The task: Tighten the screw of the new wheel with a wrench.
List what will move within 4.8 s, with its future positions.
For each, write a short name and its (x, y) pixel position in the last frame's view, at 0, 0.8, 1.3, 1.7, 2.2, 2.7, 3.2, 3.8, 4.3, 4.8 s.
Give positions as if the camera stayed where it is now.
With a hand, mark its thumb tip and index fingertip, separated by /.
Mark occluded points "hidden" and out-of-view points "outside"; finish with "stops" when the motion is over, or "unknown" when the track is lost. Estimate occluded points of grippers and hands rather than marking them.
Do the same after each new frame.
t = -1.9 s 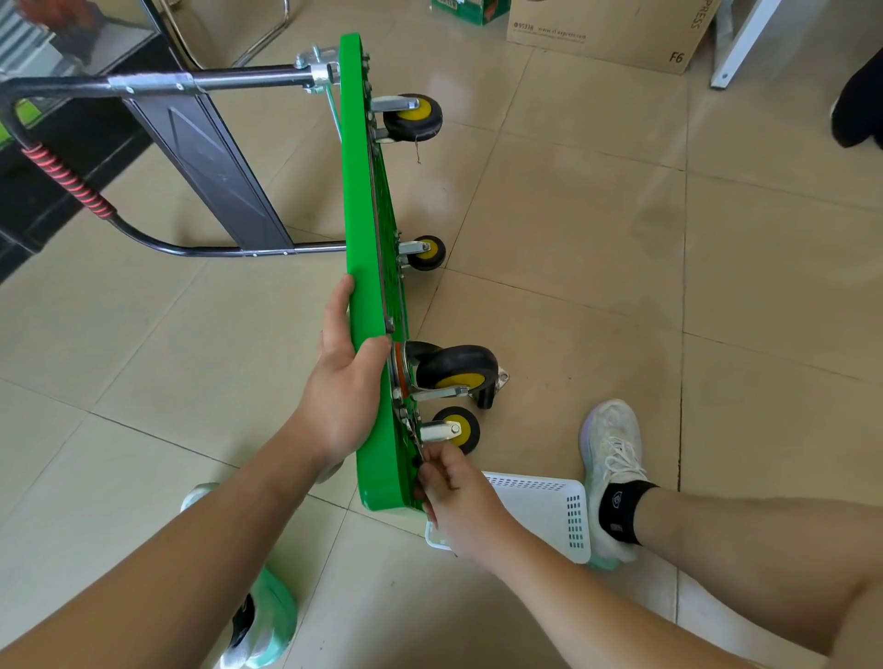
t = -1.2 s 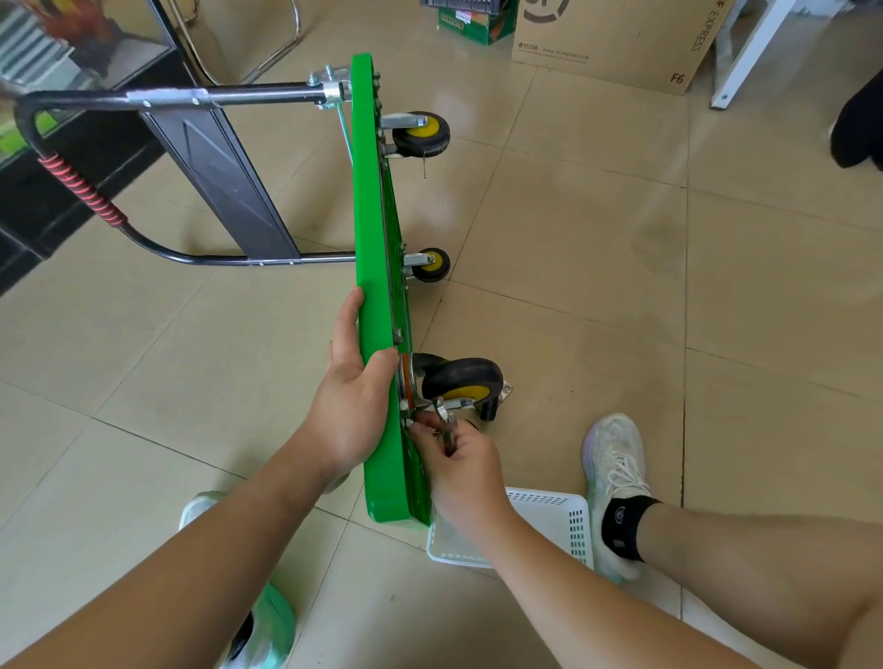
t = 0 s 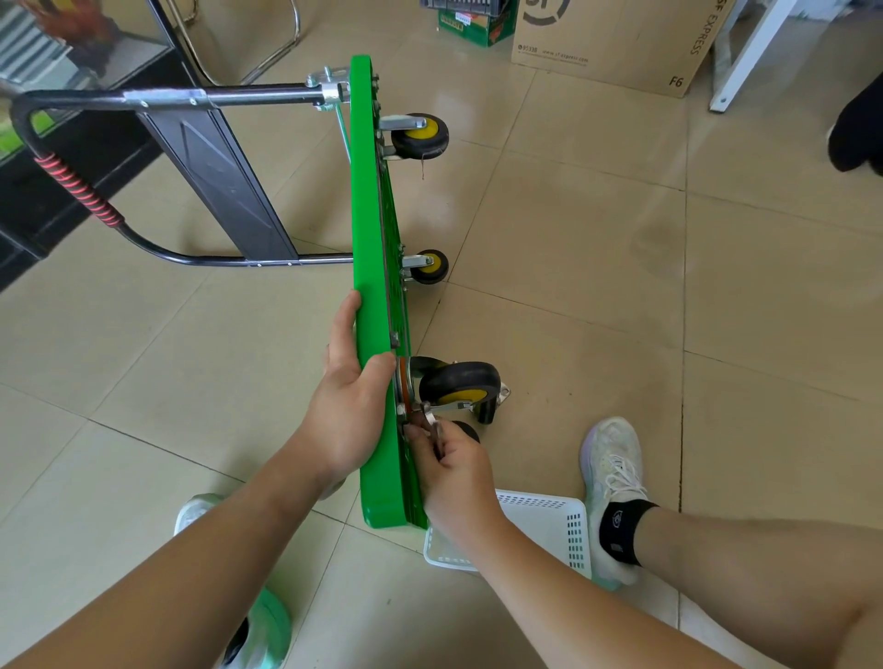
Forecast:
silver open-end wrench: (436, 437) (433, 438) (435, 434) (451, 441) (420, 447) (416, 451) (424, 475) (442, 471) (420, 458) (438, 501)
right hand: (411, 424)/(403, 444) (410, 429)/(400, 438) (407, 427)/(403, 442) (438, 449)/(428, 451) (417, 464)/(402, 465) (412, 464)/(396, 466) (418, 488)/(403, 496) (448, 496)/(426, 485) (425, 478)/(401, 465) (413, 468)/(410, 492)

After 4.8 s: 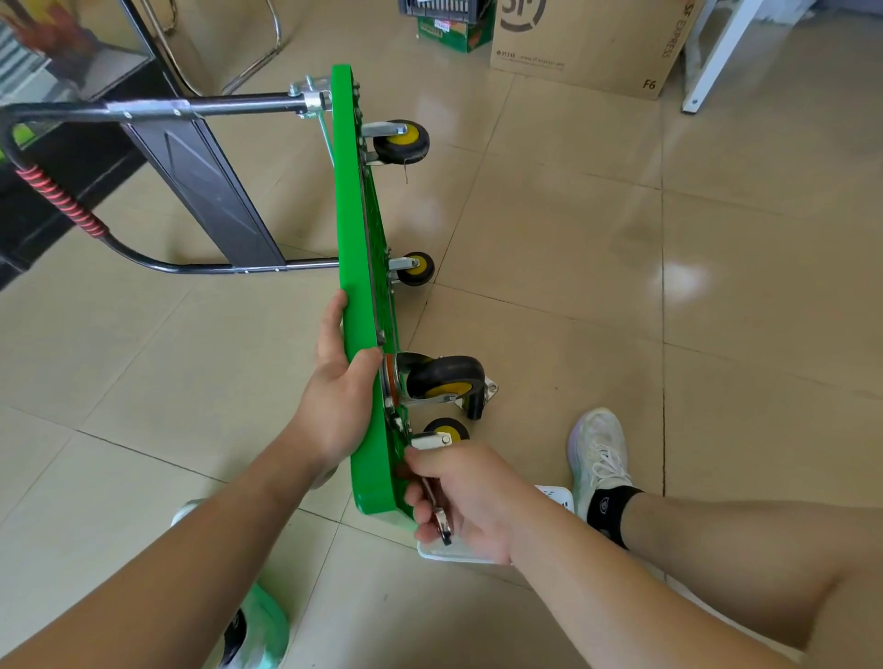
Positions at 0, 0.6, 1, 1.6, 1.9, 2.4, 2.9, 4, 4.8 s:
silver open-end wrench: (426, 487) (418, 451) (411, 461) (410, 454) (419, 477) (443, 476) (416, 461) (408, 445) (430, 478)
right hand: (402, 457)/(400, 479) (423, 470)/(407, 468) (414, 477)/(393, 472) (413, 468)/(397, 471) (411, 471)/(410, 492) (441, 483)/(423, 493) (416, 476)/(400, 459) (414, 459)/(397, 440) (433, 502)/(418, 478)

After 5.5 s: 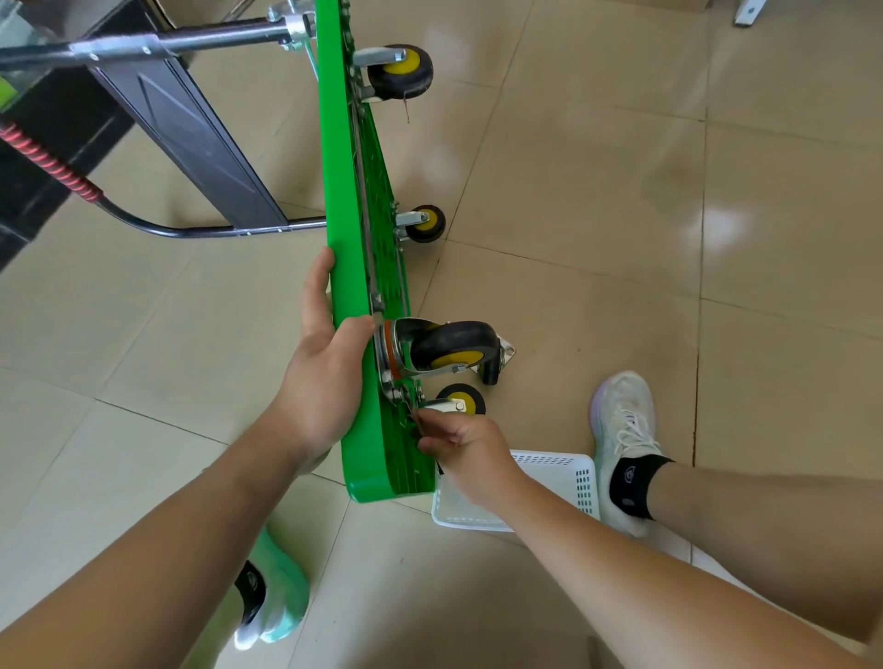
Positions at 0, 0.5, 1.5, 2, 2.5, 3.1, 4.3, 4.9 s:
silver open-end wrench: (418, 422) (423, 438) (434, 431) (413, 418) (419, 449) (424, 468) (416, 429) (421, 446)
right hand: (424, 448)/(406, 416) (424, 455)/(407, 425) (441, 456)/(426, 425) (425, 449)/(412, 420) (417, 460)/(399, 434) (413, 483)/(402, 462) (419, 454)/(402, 424) (416, 452)/(409, 431)

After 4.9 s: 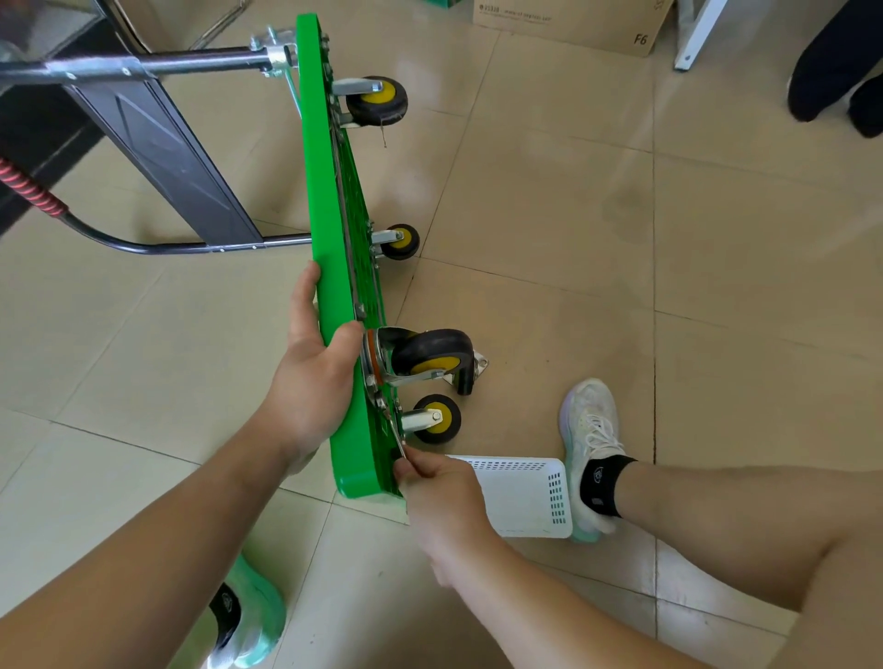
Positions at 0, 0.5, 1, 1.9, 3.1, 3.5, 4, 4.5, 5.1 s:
right hand: (397, 457)/(389, 437) (399, 459)/(384, 454) (400, 458)/(383, 457) (392, 449)/(397, 463) (391, 456)/(389, 466) (397, 460)/(378, 466) (391, 462)/(374, 457) (396, 458)/(378, 459) (402, 456)/(387, 462)

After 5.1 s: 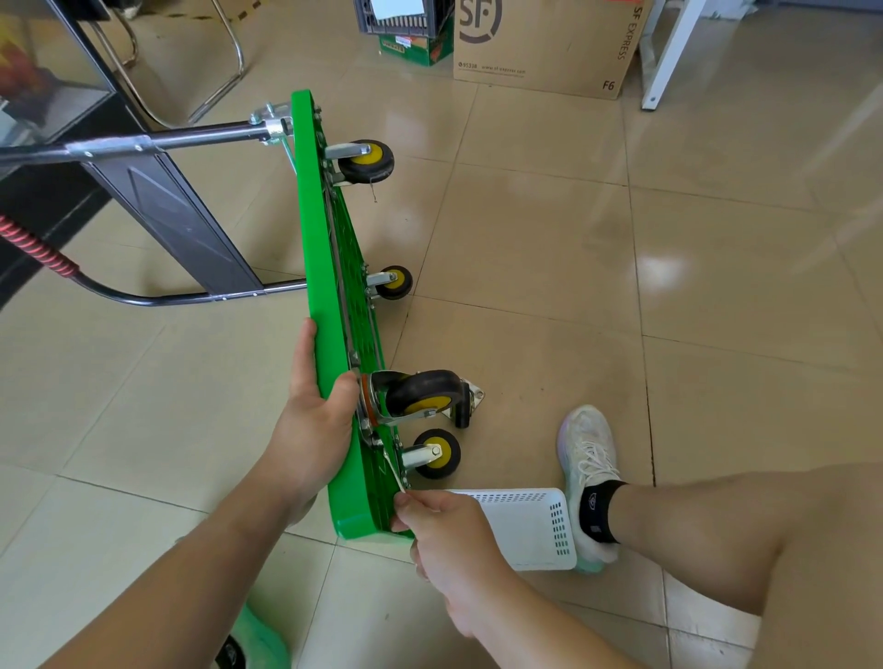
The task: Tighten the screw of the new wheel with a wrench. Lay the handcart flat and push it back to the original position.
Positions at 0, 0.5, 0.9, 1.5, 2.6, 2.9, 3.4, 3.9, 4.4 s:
green platform handcart with black handle: (334, 299) (335, 304) (335, 303) (337, 301) outside stops
silver open-end wrench: (400, 484) (458, 507) (483, 497) (480, 532) hidden hidden hidden hidden hidden
right hand: (400, 493)/(386, 499) (471, 521)/(466, 533) (496, 510)/(487, 518) (468, 486)/(478, 499) unknown

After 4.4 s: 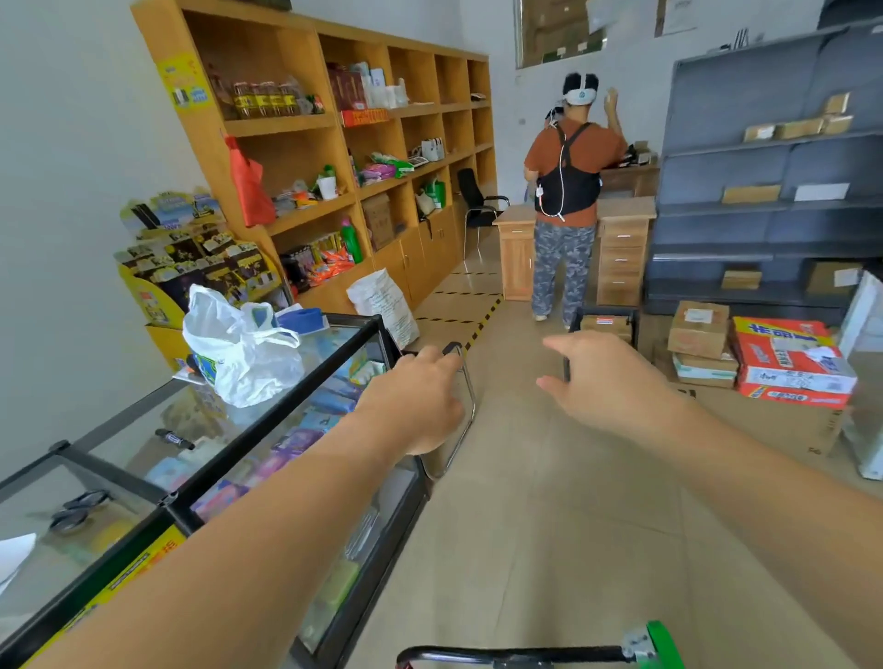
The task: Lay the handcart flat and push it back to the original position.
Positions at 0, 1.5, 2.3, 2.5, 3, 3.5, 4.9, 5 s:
green platform handcart with black handle: (657, 651) (657, 651) (657, 651) (657, 651) outside outside (679, 597) (682, 597)
left hand: (452, 394)/(454, 366) (678, 616)/(745, 643) (454, 636)/outside (444, 627)/(448, 661) (439, 642)/(444, 662) (418, 635)/(425, 639) (568, 508)/(569, 525) (583, 513)/(576, 532)
right hand: (539, 379)/(545, 334) outside (398, 644)/outside (393, 631)/(395, 668) (419, 629)/(416, 666) (407, 635)/(409, 641) (516, 528)/(527, 554) (528, 528)/(531, 537)

